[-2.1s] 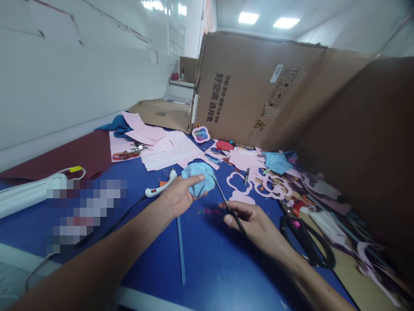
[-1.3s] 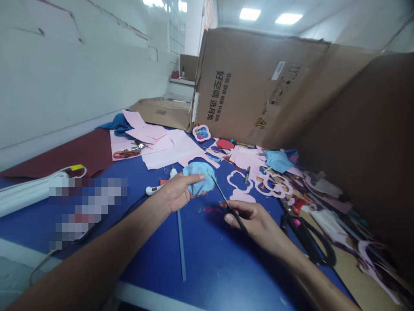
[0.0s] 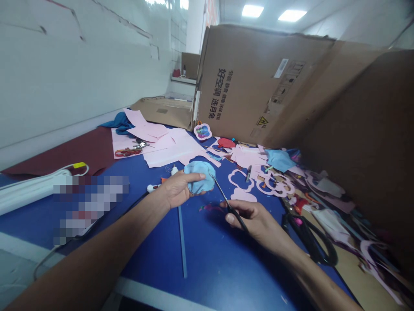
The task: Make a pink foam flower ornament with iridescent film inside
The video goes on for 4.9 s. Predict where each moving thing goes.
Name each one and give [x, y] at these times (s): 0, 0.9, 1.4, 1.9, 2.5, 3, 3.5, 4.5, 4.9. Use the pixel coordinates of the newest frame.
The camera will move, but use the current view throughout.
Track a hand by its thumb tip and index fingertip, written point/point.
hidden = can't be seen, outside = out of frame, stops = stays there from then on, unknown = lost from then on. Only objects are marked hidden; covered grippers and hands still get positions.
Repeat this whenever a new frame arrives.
left hand: [207, 177]/[208, 172] [207, 179]/[208, 173] [208, 178]/[208, 174] [210, 178]/[209, 174] [210, 179]/[208, 177] [213, 180]/[211, 177] [215, 180]/[211, 178] [213, 178]/[210, 173] [212, 175]/[209, 176]

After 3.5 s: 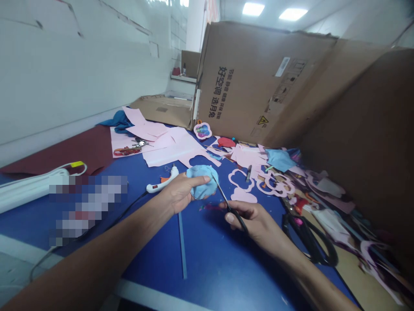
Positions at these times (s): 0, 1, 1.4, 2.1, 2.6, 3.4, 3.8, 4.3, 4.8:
left hand: [216, 180]/[211, 177] [213, 177]/[211, 173] [212, 175]/[209, 176] [212, 174]/[208, 173] [214, 176]/[210, 175] [212, 174]/[210, 170] [212, 173]/[210, 172] [210, 175]/[210, 173] [208, 174]/[208, 173]

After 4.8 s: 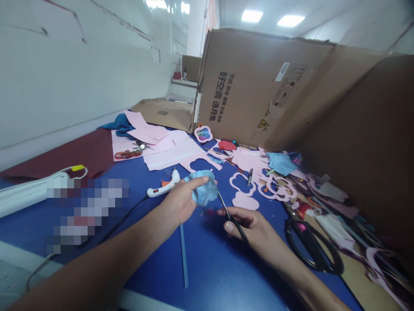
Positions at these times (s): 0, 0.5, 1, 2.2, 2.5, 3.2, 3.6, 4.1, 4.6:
left hand: [209, 178]/[209, 177] [212, 180]/[209, 178] [215, 183]/[213, 182] stops
right hand: [221, 225]/[214, 216] [222, 221]/[214, 214] [222, 218]/[215, 215] [223, 216]/[214, 213] [222, 217]/[214, 214] [223, 218]/[215, 214] stops

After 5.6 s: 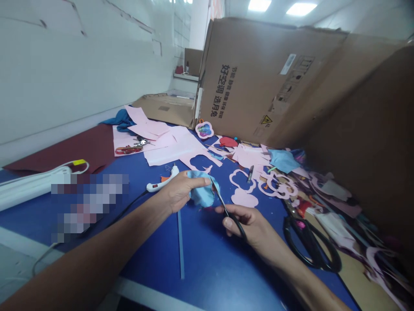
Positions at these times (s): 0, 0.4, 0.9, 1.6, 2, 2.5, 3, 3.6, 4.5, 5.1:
light blue fabric flower piece with iridescent film: [204, 189] [204, 189] [203, 189] [203, 191] [203, 191] [203, 193] [203, 193] [203, 196] [216, 217] [212, 196]
small black-handled scissors: [227, 213] [227, 212] [227, 212] [227, 213] [226, 212] [227, 212] [227, 212] [233, 207] [237, 197] [244, 198]
left hand: [214, 182]/[211, 184] [213, 182]/[212, 185] [213, 180]/[210, 184] [216, 183]/[211, 184] [215, 183]/[211, 184] [216, 185]/[213, 187] [217, 186]/[215, 188] [221, 191]/[212, 193] [229, 225]/[228, 217] [224, 189]/[218, 195]
right hand: [220, 218]/[212, 213] [220, 217]/[212, 213] [220, 217]/[213, 213] [220, 217]/[213, 213] [219, 220]/[212, 213] [219, 220]/[213, 215] [220, 221]/[213, 215] [225, 219]/[220, 207] [223, 207]/[228, 191] [232, 205]/[232, 194]

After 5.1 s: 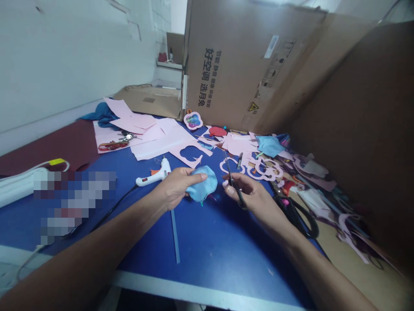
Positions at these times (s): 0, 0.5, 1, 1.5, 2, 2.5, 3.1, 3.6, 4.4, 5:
light blue fabric flower piece with iridescent film: [202, 184] [194, 175] [194, 179] [193, 179] [192, 179] [192, 179] [192, 179] [192, 179] [189, 181] [188, 182]
small black-handled scissors: [233, 183] [221, 191] [222, 194] [221, 196] [221, 196] [222, 197] [222, 197] [222, 197] [224, 199] [224, 201]
left hand: [213, 176]/[208, 183] [200, 165]/[199, 170] [201, 170]/[200, 171] [200, 171]/[198, 172] [200, 172]/[199, 172] [199, 172]/[200, 172] [199, 172]/[198, 173] [199, 173]/[199, 173] [198, 176]/[199, 176] [197, 177]/[200, 177]
right hand: [221, 190]/[222, 180] [216, 198]/[211, 195] [217, 203]/[210, 199] [216, 207]/[209, 201] [217, 207]/[209, 200] [217, 207]/[209, 200] [217, 206]/[209, 200] [217, 208]/[209, 201] [220, 212]/[211, 206] [221, 215]/[212, 208]

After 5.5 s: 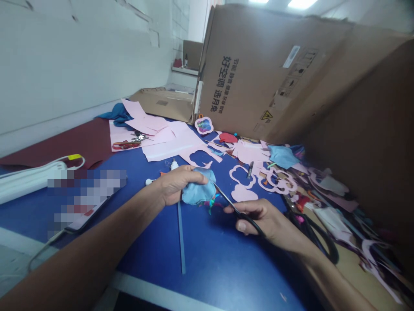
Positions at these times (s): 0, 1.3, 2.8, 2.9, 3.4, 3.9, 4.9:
light blue fabric flower piece with iridescent film: [199, 187] [207, 185] [210, 188] [210, 188] [210, 187] [209, 187] [206, 189]
small black-handled scissors: [236, 210] [233, 207] [229, 208] stops
left hand: [211, 183]/[212, 184] [216, 175]/[216, 176] [218, 178]/[217, 179] [218, 177]/[217, 180] stops
right hand: [233, 224]/[223, 217] [226, 214]/[218, 206] [219, 211]/[213, 204] [219, 212]/[213, 204] [219, 209]/[212, 203] [219, 209]/[212, 203] [222, 214]/[213, 207]

